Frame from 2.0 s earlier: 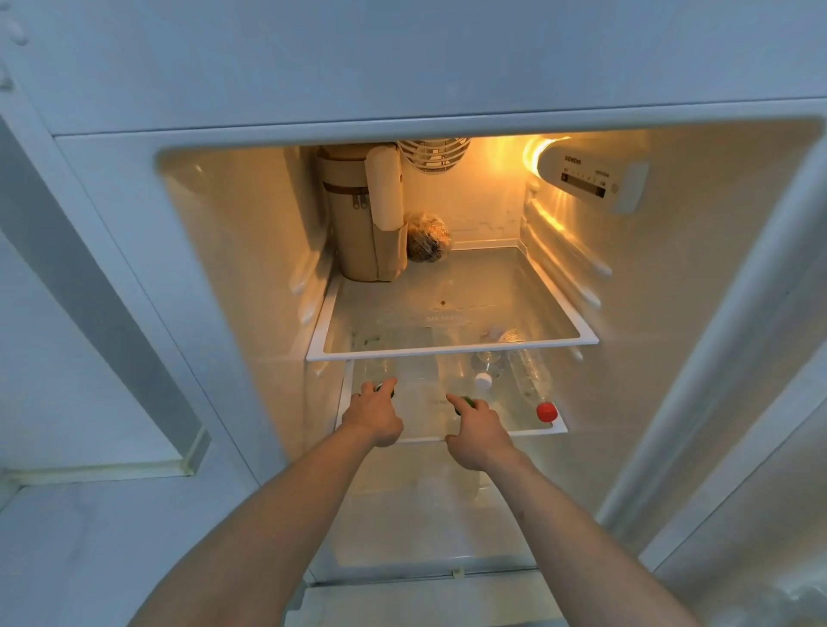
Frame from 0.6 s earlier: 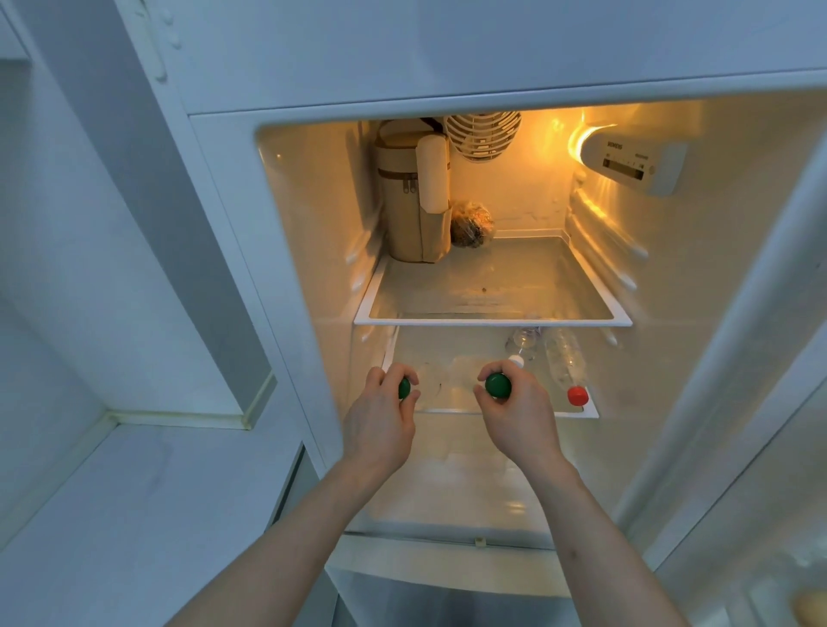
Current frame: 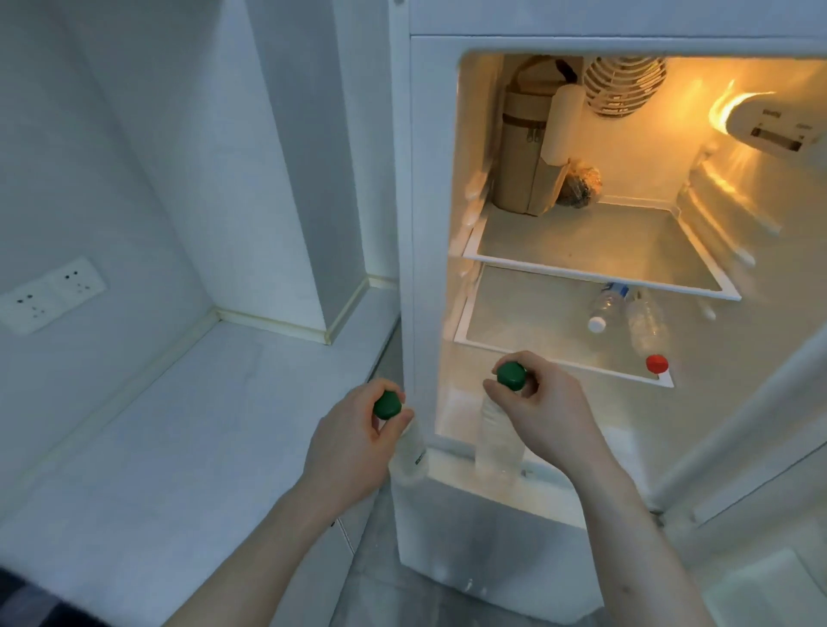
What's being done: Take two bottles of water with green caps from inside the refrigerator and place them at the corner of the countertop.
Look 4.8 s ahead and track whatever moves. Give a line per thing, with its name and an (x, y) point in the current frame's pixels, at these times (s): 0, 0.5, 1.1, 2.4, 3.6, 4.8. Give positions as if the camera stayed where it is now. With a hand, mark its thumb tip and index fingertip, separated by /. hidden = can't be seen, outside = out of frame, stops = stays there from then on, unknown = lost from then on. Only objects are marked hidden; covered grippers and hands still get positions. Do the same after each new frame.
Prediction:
clear water bottle with green cap: (404, 446) (213, 620) outside hidden hidden hidden
clear water bottle with green cap: (500, 433) (311, 532) outside hidden hidden hidden
left hand: (407, 406)/(403, 404) (183, 586)/(172, 591) outside unknown
right hand: (490, 381)/(498, 378) (279, 510)/(278, 504) outside unknown

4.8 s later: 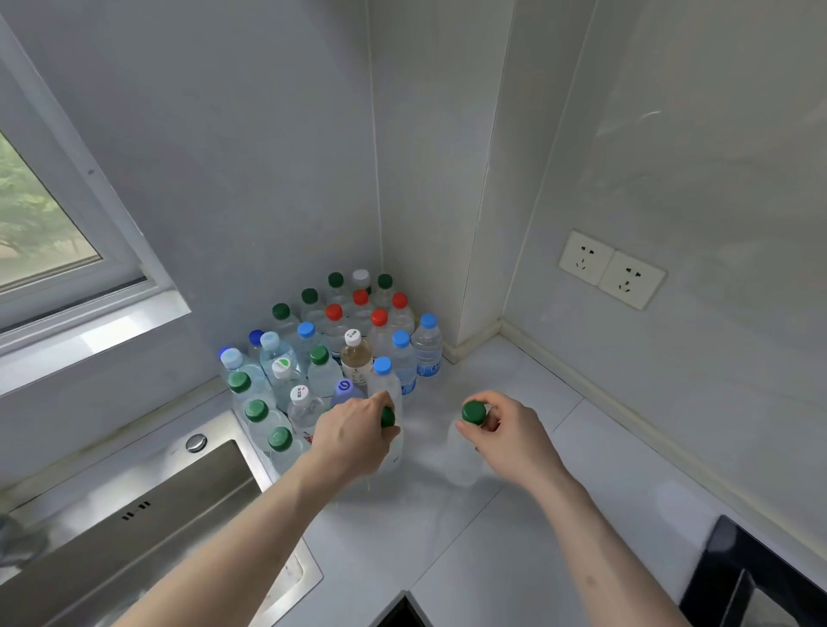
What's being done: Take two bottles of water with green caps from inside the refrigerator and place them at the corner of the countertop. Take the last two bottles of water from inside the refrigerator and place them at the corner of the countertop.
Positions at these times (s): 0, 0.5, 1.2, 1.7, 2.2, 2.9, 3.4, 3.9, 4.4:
clear water bottle with green cap: (389, 446) (378, 436) (376, 433) (372, 432) (372, 432) hidden hidden hidden hidden
clear water bottle with green cap: (467, 450) (419, 424) (409, 418) (407, 417) (407, 417) hidden hidden hidden hidden
left hand: (398, 417)/(386, 405) (383, 405)/(370, 391) (366, 400)/(364, 388) (376, 427)/(382, 409) (571, 561)/(591, 536) unknown
right hand: (459, 422)/(466, 414) (415, 392)/(417, 387) (411, 393)/(416, 366) (448, 445)/(446, 403) outside/(711, 607) unknown

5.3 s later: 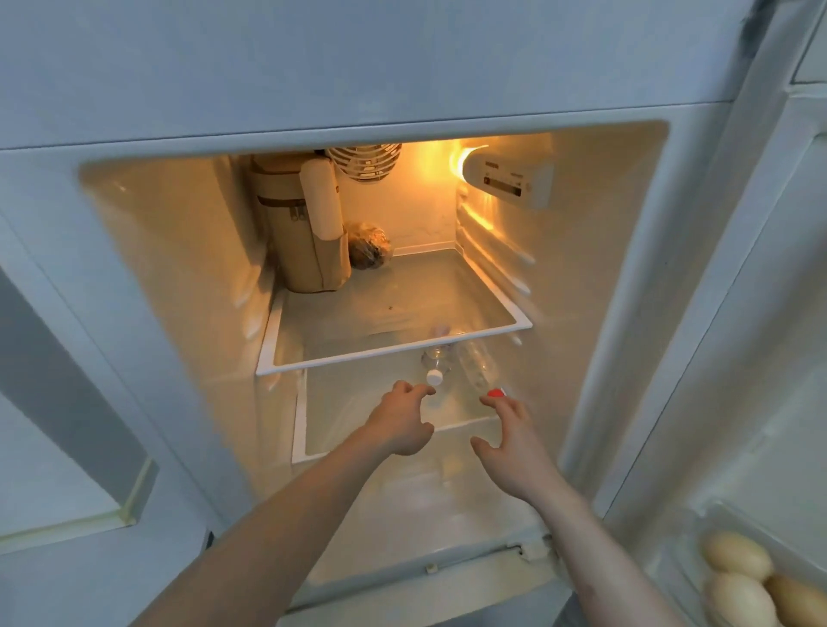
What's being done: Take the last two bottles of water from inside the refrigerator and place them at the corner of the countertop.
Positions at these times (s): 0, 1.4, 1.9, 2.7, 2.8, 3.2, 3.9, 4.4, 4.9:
water bottle with white cap and blue label: (437, 356) (406, 398) (365, 520) outside hidden hidden hidden hidden hidden
clear water bottle with red cap: (479, 366) (477, 392) (446, 490) outside outside hidden hidden hidden hidden
left hand: (431, 423)/(432, 388) (412, 441)/(416, 430) (354, 506)/(358, 502) outside unknown
right hand: (475, 442)/(479, 401) (457, 428)/(457, 412) (433, 478)/(438, 473) outside outside unknown

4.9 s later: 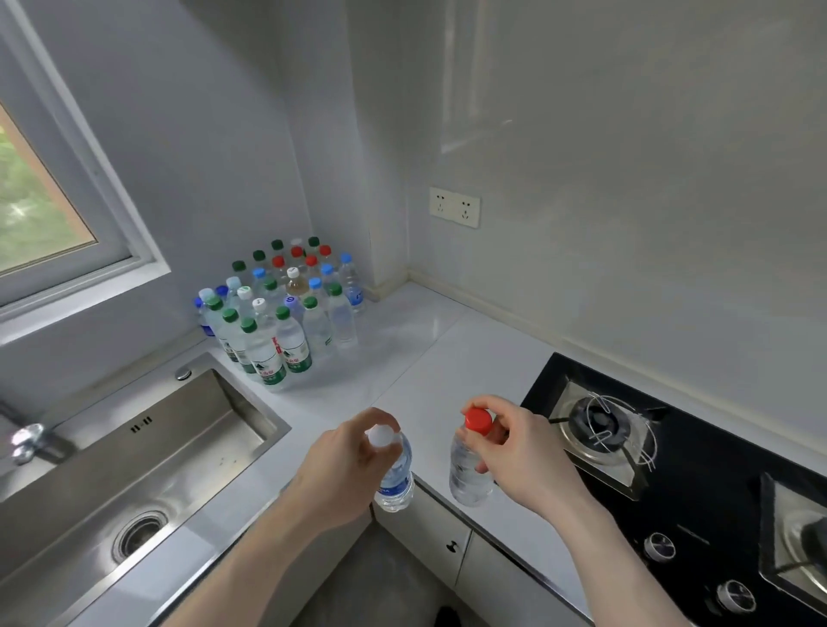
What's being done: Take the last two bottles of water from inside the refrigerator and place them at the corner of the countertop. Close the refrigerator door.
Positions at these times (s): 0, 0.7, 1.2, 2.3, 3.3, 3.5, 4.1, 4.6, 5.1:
water bottle with white cap and blue label: (394, 473) (388, 363) (380, 322) (353, 294) (346, 291) (346, 291) (346, 291) hidden hidden
clear water bottle with red cap: (472, 464) (451, 347) (428, 312) (373, 295) (368, 300) (368, 300) (368, 300) hidden hidden
left hand: (389, 437)/(398, 433) (384, 324)/(391, 322) (374, 293)/(383, 287) (352, 264)/(354, 266) (326, 283)/(333, 265) (340, 289)/(353, 271) (461, 318)/(489, 302) (665, 500)/(733, 500) unknown
right hand: (461, 429)/(464, 421) (438, 320)/(442, 316) (422, 291)/(422, 286) (382, 277)/(367, 270) (386, 293)/(379, 265) (396, 297)/(392, 271) (520, 354)/(533, 313) outside unknown

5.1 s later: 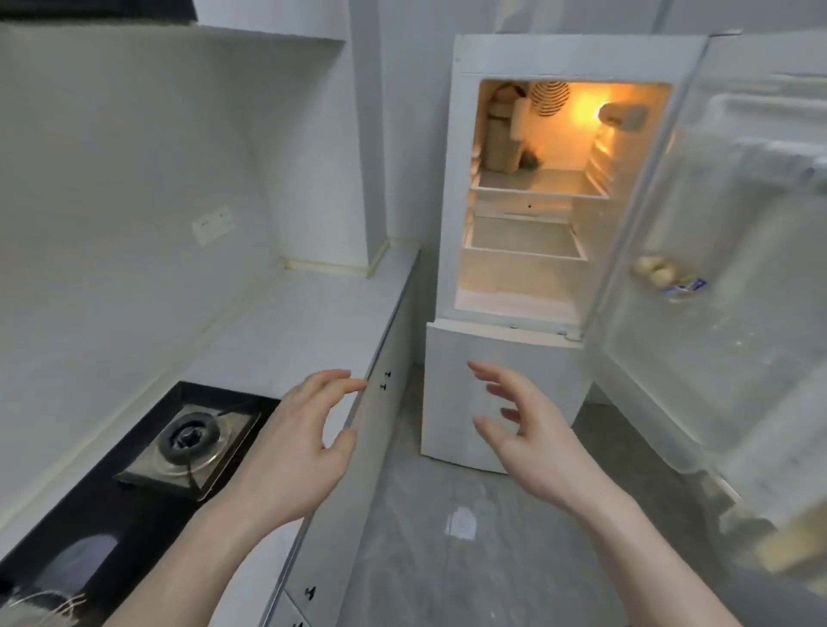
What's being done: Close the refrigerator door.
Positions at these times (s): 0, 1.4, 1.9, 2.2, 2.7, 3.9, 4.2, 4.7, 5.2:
white upper refrigerator door: (730, 291) outside outside outside (757, 232) (573, 190) (571, 179) stops
left hand: (346, 422)/(365, 378) (694, 329)/(709, 291) (694, 318)/(705, 281) (656, 330)/(665, 290) (538, 325)/(547, 289) (453, 217)/(451, 223) (462, 203)/(450, 201) (468, 194)/(441, 192) (470, 193)/(438, 182)
right hand: (481, 413)/(469, 362) outside (802, 337)/outside (752, 339)/(770, 273) (712, 281)/(740, 242) (578, 235)/(591, 196) (575, 217)/(586, 177) (565, 218)/(582, 167) (555, 224)/(574, 172)

